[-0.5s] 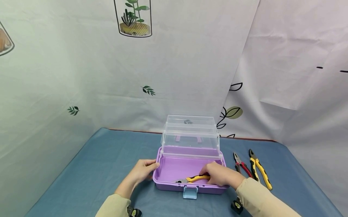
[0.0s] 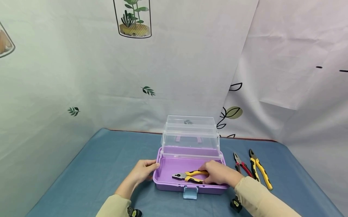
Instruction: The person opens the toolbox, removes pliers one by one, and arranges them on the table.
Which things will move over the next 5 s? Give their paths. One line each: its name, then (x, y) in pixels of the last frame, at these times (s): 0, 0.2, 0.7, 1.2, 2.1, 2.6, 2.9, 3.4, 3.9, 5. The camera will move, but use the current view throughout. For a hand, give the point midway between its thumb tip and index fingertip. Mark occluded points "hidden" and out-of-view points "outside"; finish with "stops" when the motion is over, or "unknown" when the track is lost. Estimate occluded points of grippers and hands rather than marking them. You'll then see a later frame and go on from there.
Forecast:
yellow and black combination pliers: (191, 177) (191, 177) (191, 177) (191, 175) (195, 171) (197, 169) (200, 168) (204, 166) (208, 164) (224, 162)
right hand: (198, 180) (199, 181) (200, 181) (198, 177) (203, 176) (206, 175) (208, 175) (213, 173) (217, 172) (232, 172)

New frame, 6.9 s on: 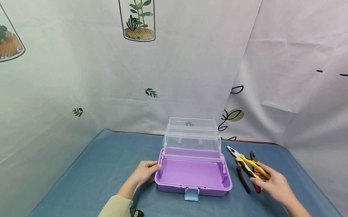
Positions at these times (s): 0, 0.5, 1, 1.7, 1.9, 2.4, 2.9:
yellow and black combination pliers: (244, 162) (249, 161) (254, 160) (264, 162) (266, 163) (272, 165) (271, 166)
right hand: (253, 173) (257, 173) (263, 173) (273, 173) (275, 174) (280, 178) (280, 180)

